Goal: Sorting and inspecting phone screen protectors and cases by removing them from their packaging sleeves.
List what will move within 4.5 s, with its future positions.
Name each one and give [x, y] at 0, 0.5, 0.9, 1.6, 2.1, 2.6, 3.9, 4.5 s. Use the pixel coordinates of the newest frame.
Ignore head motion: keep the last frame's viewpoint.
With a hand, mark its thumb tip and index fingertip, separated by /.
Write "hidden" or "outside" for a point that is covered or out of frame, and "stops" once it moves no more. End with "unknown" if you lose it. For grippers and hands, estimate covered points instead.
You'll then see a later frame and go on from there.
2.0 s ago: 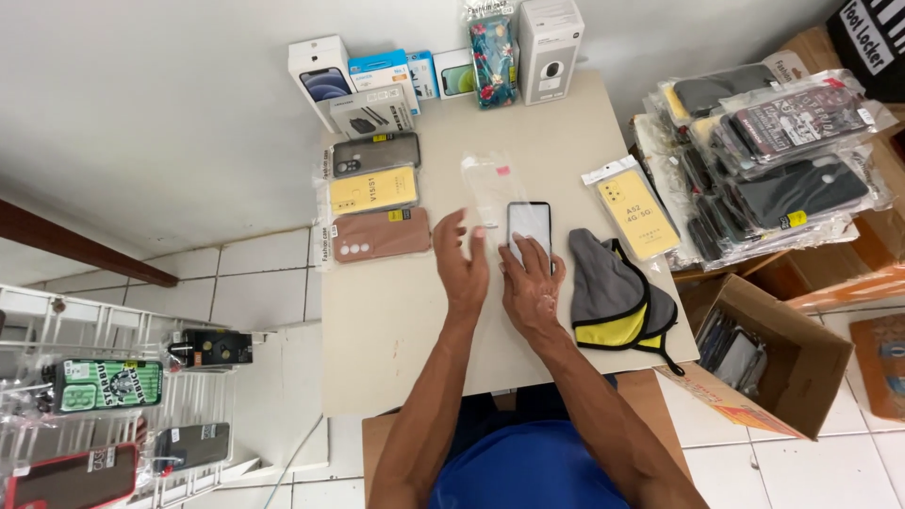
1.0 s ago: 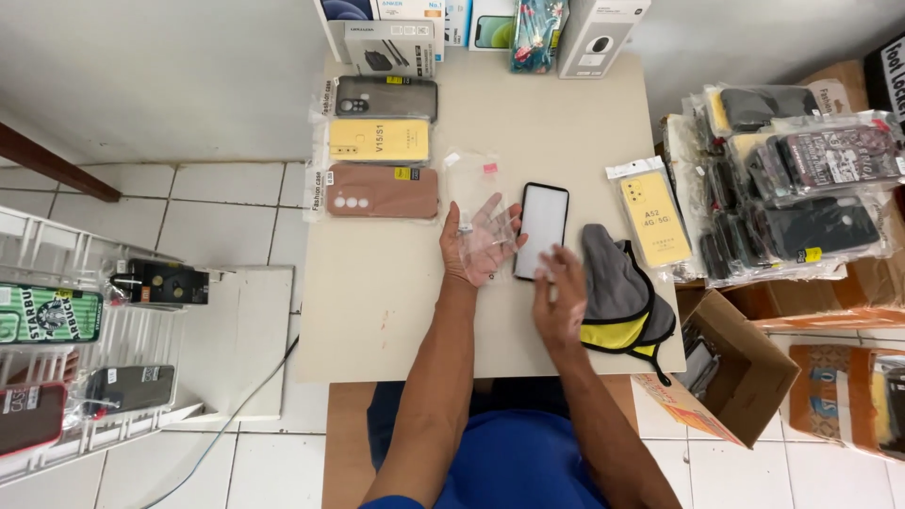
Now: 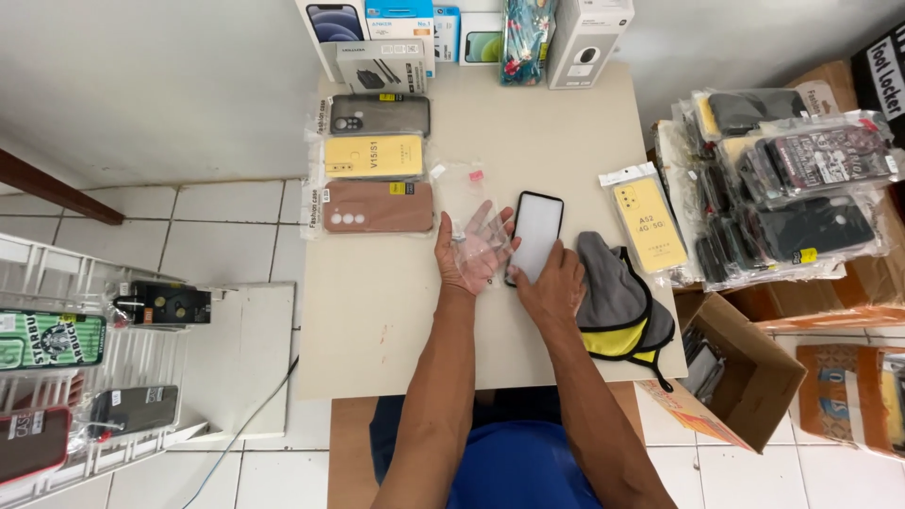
smoky translucent phone case with black rim: [534, 239] [522, 237] [522, 237] [540, 315] [509, 315] [502, 289] [481, 207] [488, 200]
clear plastic packaging sleeve: [471, 219] [470, 220] [470, 222] [468, 213] [473, 209] [473, 205] [481, 212] [488, 208]
left hand: [442, 213]/[491, 202] [442, 211]/[491, 201] [440, 214]/[489, 202] [443, 215]/[489, 200] [443, 216]/[493, 201] [436, 215]/[496, 201] [436, 203]/[498, 201] [429, 218]/[502, 218]
right hand: [513, 270]/[559, 241] [524, 266]/[551, 245] [521, 264]/[545, 245] [564, 340]/[574, 309] [535, 334]/[541, 315] [513, 347]/[537, 296] [484, 256]/[506, 224] [514, 239]/[506, 223]

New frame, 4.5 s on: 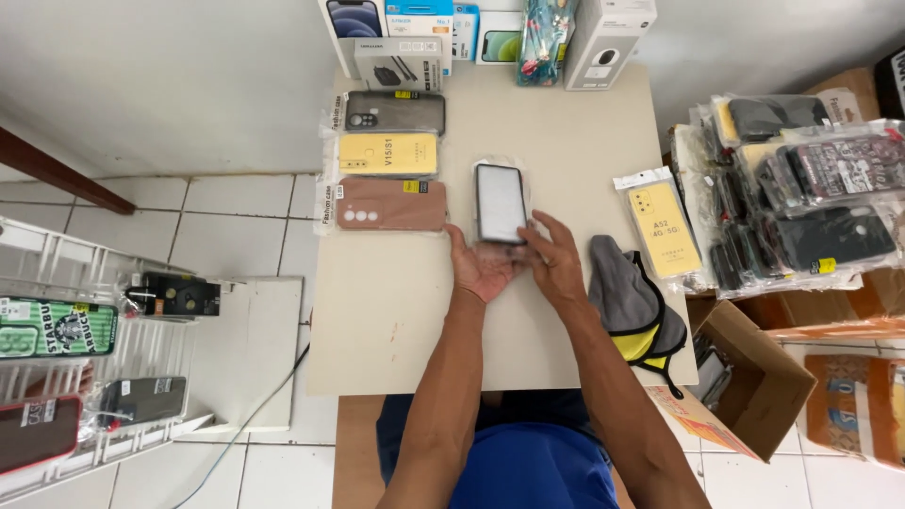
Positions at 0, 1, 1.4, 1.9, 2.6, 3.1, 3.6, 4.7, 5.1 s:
smoky translucent phone case with black rim: [501, 204] [532, 232] [520, 178] [504, 228] stops
clear plastic packaging sleeve: [501, 212] [535, 223] [520, 177] [504, 223] stops
left hand: [440, 221]/[513, 222] [540, 198]/[534, 186] [511, 219]/[513, 205] [497, 275]/[497, 273] [493, 263]/[492, 270] [487, 261]/[473, 256] [492, 260]/[488, 266] [506, 293]/[479, 262] [508, 291]/[478, 259]
right hand: [525, 244]/[518, 228] [574, 190]/[567, 188] [543, 216]/[542, 208] [526, 272]/[525, 268] [541, 261]/[535, 268] [538, 263]/[546, 260] [536, 259]/[534, 258] [516, 286]/[532, 258] [517, 286]/[532, 255]

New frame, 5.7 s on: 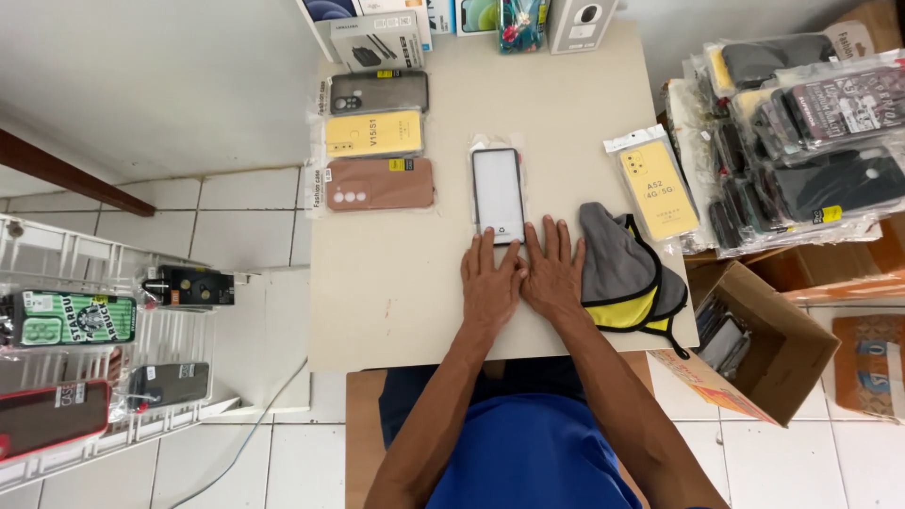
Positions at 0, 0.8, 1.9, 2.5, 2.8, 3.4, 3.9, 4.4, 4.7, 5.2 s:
gray and yellow cleaning cloth: [631, 276] [631, 276] [631, 276] [628, 283] [595, 281] [569, 255] [559, 218] [552, 191] [548, 188] [590, 273]
right hand: [517, 256]/[527, 224] [531, 266]/[523, 225] [525, 259]/[534, 227] [565, 257]/[561, 238] [528, 245]/[524, 232] [492, 234]/[488, 238] [483, 196]/[473, 196] [488, 144]/[484, 144] [525, 117]/[520, 111] [571, 211]/[567, 202]

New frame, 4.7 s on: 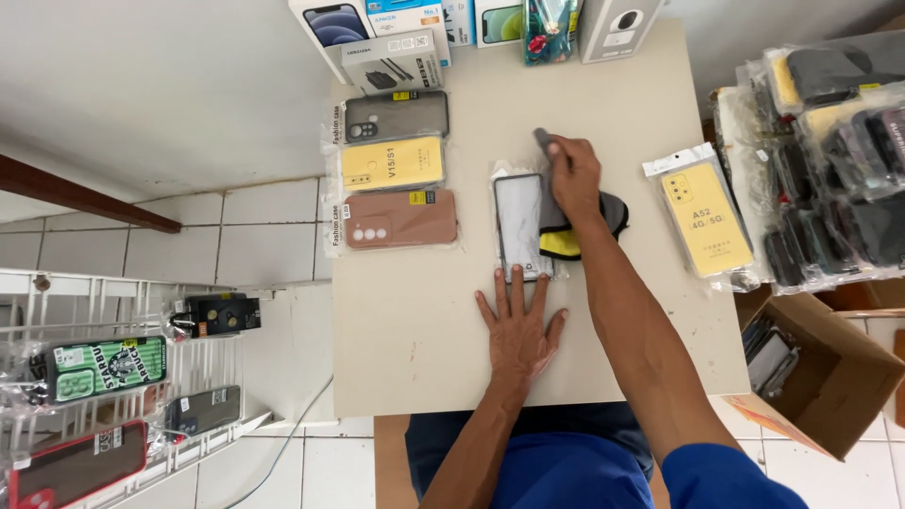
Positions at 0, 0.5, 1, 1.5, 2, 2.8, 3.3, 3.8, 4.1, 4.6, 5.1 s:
smoky translucent phone case with black rim: [522, 228] [522, 228] [531, 234] [531, 244] [519, 280] stops
clear plastic packaging sleeve: [522, 222] [522, 222] [533, 229] [534, 244] [518, 276] stops
gray and yellow cleaning cloth: [583, 221] [633, 322] [657, 361] [649, 361] [639, 358] [609, 340] [605, 307] [580, 288] [582, 289] [614, 307] [586, 293]
left hand: [566, 313]/[544, 276] [553, 309]/[537, 278] [538, 280]/[542, 283] [515, 285]/[513, 280] [541, 336]/[539, 322] [501, 327]/[518, 313] [518, 325]/[515, 314] [518, 323]/[518, 316] [519, 323]/[519, 317] [517, 322]/[516, 308] [515, 321]/[517, 307]
right hand: [555, 142]/[549, 134] [609, 250]/[605, 240] [614, 283]/[610, 272] [611, 279]/[608, 270] [601, 281]/[599, 271] [523, 294]/[516, 287] [542, 237]/[543, 228] [538, 205]/[541, 188] [539, 206]/[541, 202] [534, 288]/[548, 255] [532, 223]/[545, 207]

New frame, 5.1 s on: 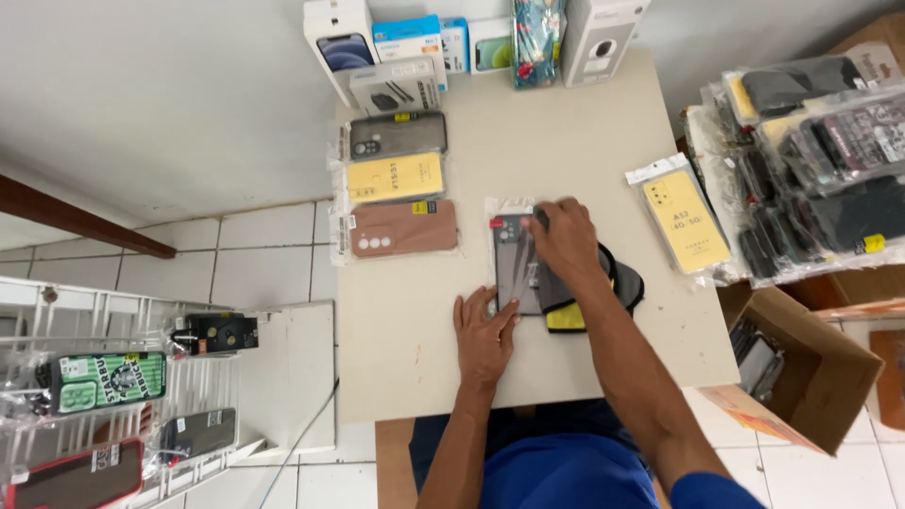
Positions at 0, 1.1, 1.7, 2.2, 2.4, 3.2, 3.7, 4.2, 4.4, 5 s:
gray and yellow cleaning cloth: [583, 286] [590, 272] [607, 329] [605, 360] [592, 305] [627, 374] [586, 315] [577, 266] [583, 263] [599, 299]
left hand: [517, 316]/[518, 302] [520, 317]/[516, 302] [516, 318]/[495, 291] [519, 318]/[511, 301] [522, 319]/[512, 302] [520, 316]/[510, 303] [516, 319]/[517, 317] [523, 319]/[518, 311] [522, 318]/[516, 310] [523, 315]/[496, 294]
right hand: [529, 224]/[540, 210] [507, 252]/[501, 240] [519, 311]/[512, 309] [552, 303]/[546, 297] [555, 241]/[552, 229] [552, 327]/[547, 313] [503, 292]/[497, 286] [505, 226]/[502, 221] [515, 207]/[517, 202] [515, 265]/[506, 263]

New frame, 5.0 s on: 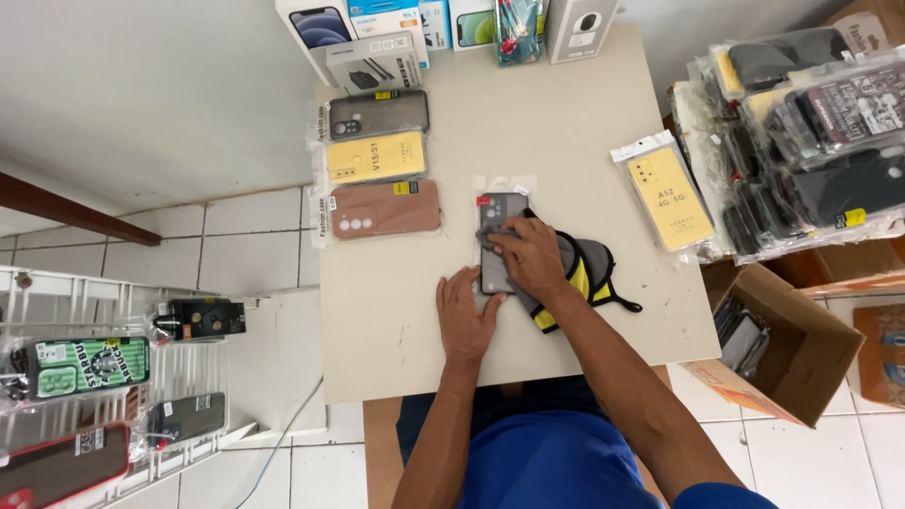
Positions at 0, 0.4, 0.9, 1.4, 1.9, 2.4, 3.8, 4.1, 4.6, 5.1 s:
smoky translucent phone case with black rim: [496, 242] [496, 242] [496, 242] [496, 242] [508, 245] [510, 243] [528, 264] [504, 283] [503, 289] [459, 315]
clear plastic packaging sleeve: [498, 229] [498, 229] [498, 229] [498, 229] [510, 239] [509, 241] [529, 278] [505, 299] [507, 300] [460, 322]
gray and yellow cleaning cloth: [577, 273] [585, 317] [613, 350] [630, 311] stops
left hand: [505, 293]/[478, 272] [501, 295]/[478, 271] [506, 295]/[490, 276] [506, 294]/[490, 275] [504, 293]/[489, 275] [455, 262]/[432, 240] [473, 254]/[468, 227] [476, 225]/[481, 231] [461, 269]/[463, 272] [425, 310]/[416, 304]
right hand: [496, 242]/[487, 240] [502, 286]/[492, 286] [533, 315]/[524, 313] [552, 260]/[560, 244] [511, 280]/[530, 258] [532, 277]/[551, 241] [552, 267]/[543, 248] [539, 274]/[529, 265] [564, 280]/[584, 258] [530, 291]/[544, 272]

